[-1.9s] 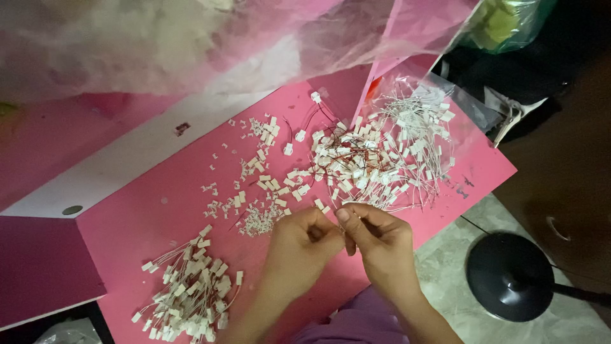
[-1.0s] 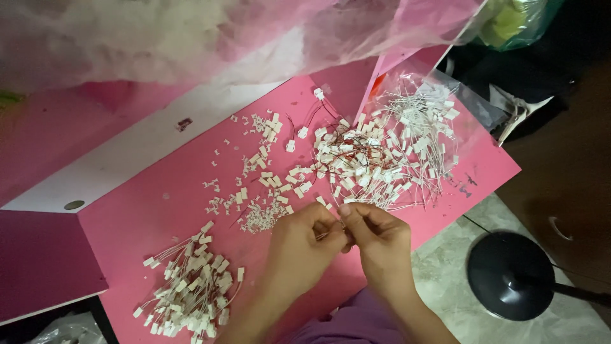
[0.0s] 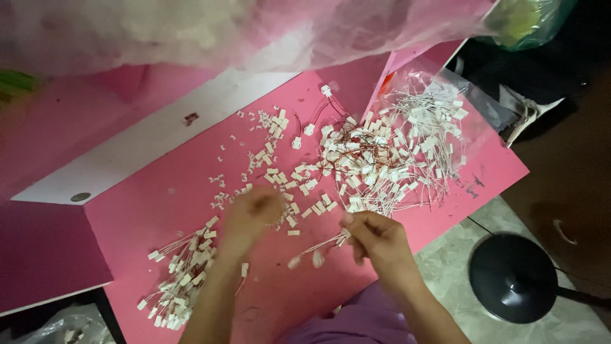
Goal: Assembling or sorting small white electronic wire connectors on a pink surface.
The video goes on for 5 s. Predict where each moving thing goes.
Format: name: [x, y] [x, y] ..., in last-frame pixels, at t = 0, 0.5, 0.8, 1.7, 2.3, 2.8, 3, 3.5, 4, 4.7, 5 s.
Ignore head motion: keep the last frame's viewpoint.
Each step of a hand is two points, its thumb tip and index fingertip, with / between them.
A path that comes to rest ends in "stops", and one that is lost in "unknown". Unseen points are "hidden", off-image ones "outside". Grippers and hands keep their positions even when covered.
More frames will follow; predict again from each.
white connector wire assembly: [325, 247] [320, 260] [323, 243] [338, 232] hidden hidden hidden hidden hidden hidden hidden
white connector with red and black wires: hidden hidden hidden hidden hidden hidden hidden hidden [302, 260] [306, 255] [325, 211]
left hand: [282, 203]/[284, 199] [278, 226]/[271, 230] [314, 231]/[316, 222] [335, 242]/[335, 229] [187, 264]/[181, 260] [312, 169]/[309, 157] [313, 176]/[313, 172] [296, 192]/[302, 193] [325, 215]/[331, 219] [326, 216]/[334, 219] [313, 214]/[319, 213]
right hand: [349, 219]/[341, 226] [337, 234]/[334, 247] [330, 231]/[321, 235] [345, 219]/[346, 226] [318, 225]/[314, 218] [308, 226]/[307, 222] [314, 211]/[309, 208] [303, 227]/[306, 244] [335, 196]/[326, 203] [339, 202]/[331, 209] [347, 194]/[329, 184]

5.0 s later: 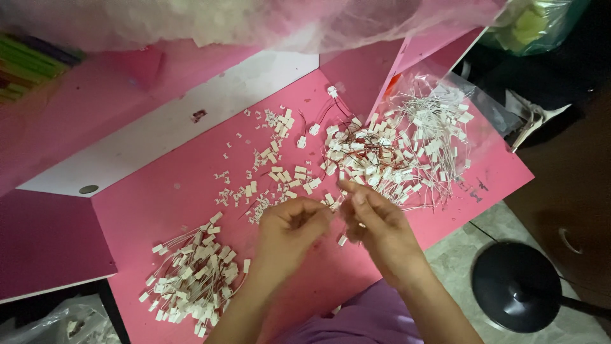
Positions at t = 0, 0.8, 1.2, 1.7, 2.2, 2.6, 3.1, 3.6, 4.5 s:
white connector with red and black wires: [336, 214] [352, 225] [343, 225] [340, 226] [340, 225] [337, 219] [333, 222] [332, 226] [333, 251]
left hand: [324, 216]/[330, 216] [335, 237]/[336, 241] [332, 232]/[330, 234] [329, 230]/[327, 234] [334, 224]/[334, 233] [330, 219]/[326, 226] [322, 224]/[327, 219] [327, 227]/[318, 230] [289, 223]/[287, 221]
right hand: [359, 197]/[340, 187] [370, 210]/[355, 212] [356, 212]/[356, 210] [355, 215]/[354, 215] [353, 211]/[352, 210] [352, 213]/[342, 205] [347, 214]/[335, 207] [342, 217]/[333, 211] [354, 227]/[348, 234]

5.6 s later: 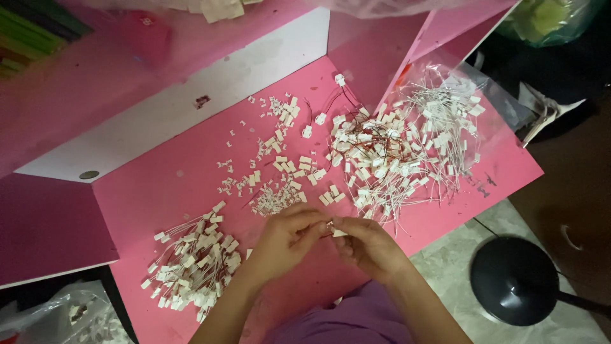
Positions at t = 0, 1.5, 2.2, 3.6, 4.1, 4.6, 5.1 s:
white connector with red and black wires: [334, 230] [340, 236] [343, 235] [367, 269] [325, 280] [325, 290] [333, 288]
white connector with white wires: hidden hidden hidden [354, 225] [332, 237] [313, 258] [297, 281]
left hand: [324, 227]/[328, 215] [334, 248]/[334, 229] [337, 246]/[337, 231] [360, 200]/[357, 205] [322, 200]/[328, 200] [312, 216]/[320, 214] [310, 234]/[315, 239]
right hand: [340, 221]/[332, 230] [354, 226]/[345, 228] [356, 226]/[349, 229] [383, 243]/[380, 254] [337, 241]/[328, 243] [318, 270]/[317, 272] [342, 227]/[332, 220]

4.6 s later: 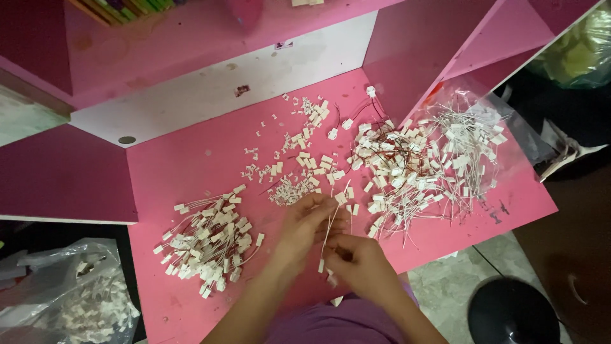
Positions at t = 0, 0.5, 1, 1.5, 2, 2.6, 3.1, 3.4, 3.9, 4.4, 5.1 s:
white connector with red and black wires: [331, 276] [344, 271] [340, 268] [343, 268] [350, 228] [342, 232] [335, 233] [321, 249] [332, 254] [339, 228] [343, 221]
white connector with white wires: [326, 244] [312, 258] [339, 231] [344, 229] [343, 232] [338, 234] [313, 251] [301, 259] [317, 262] [305, 273] [326, 252]
loose thin white wire: hidden [345, 243] [344, 245] [343, 248] [342, 250] [344, 249] [343, 251] [324, 234] stops
left hand: [331, 204]/[338, 205] [330, 217]/[334, 222] [333, 235]/[337, 240] [340, 235]/[340, 242] [333, 242]/[325, 249] [328, 238]/[323, 246] [331, 235]/[322, 243] [305, 214]/[307, 215] [316, 204]/[315, 196] [336, 210]/[341, 213] [338, 226]/[343, 211]
right hand: [328, 257]/[326, 259] [361, 215]/[352, 208] [355, 216]/[353, 224] [356, 217]/[356, 227] [368, 217]/[357, 214] [353, 227]/[345, 227] [343, 230]/[333, 225] [347, 240]/[340, 240] [349, 238]/[345, 243] [346, 217]/[338, 218] [356, 213]/[355, 213]

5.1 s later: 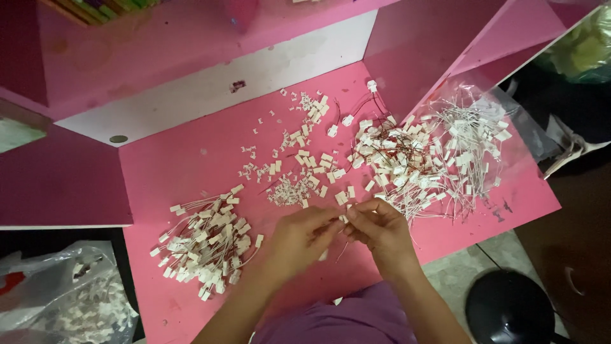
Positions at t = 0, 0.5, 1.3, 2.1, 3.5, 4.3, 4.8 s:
white connector with red and black wires: [342, 222] [315, 268] hidden hidden hidden hidden hidden
white connector with thin red wires: hidden hidden hidden [334, 188] [309, 233] [298, 241] [317, 233]
left hand: [337, 228]/[341, 211] [325, 236]/[328, 224] [327, 173]/[327, 170] [324, 174]/[335, 174] [314, 226]/[312, 227] [298, 231]/[306, 232] [304, 247]/[307, 248]
right hand: [355, 213]/[354, 213] [335, 224]/[333, 224] [324, 196]/[328, 195] [340, 194]/[329, 200] [331, 204]/[320, 203] [331, 218]/[315, 200] [330, 212]/[310, 210]

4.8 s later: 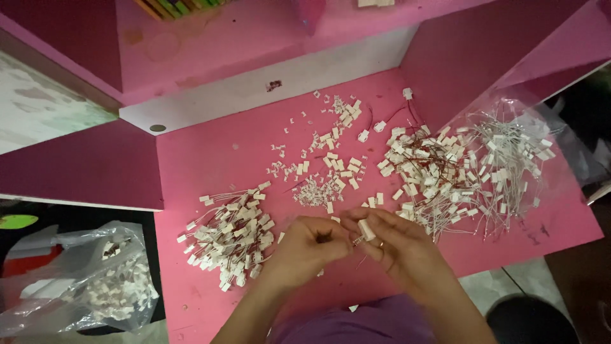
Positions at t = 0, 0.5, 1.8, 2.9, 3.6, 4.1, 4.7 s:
white connector with thin red wires: [361, 236] [364, 240] [321, 233] [317, 246] [319, 250] [318, 226] [318, 228]
left hand: [347, 249]/[349, 250] [348, 252]/[351, 249] [317, 230]/[321, 235] [304, 238]/[310, 237] [306, 236]/[307, 235] [304, 243]/[297, 235] [310, 243]/[302, 240]
right hand: [377, 217]/[355, 213] [384, 235]/[373, 222] [332, 202]/[323, 203] [329, 211]/[322, 212] [325, 216]/[319, 217] [330, 209]/[326, 210] [327, 212]/[323, 215]

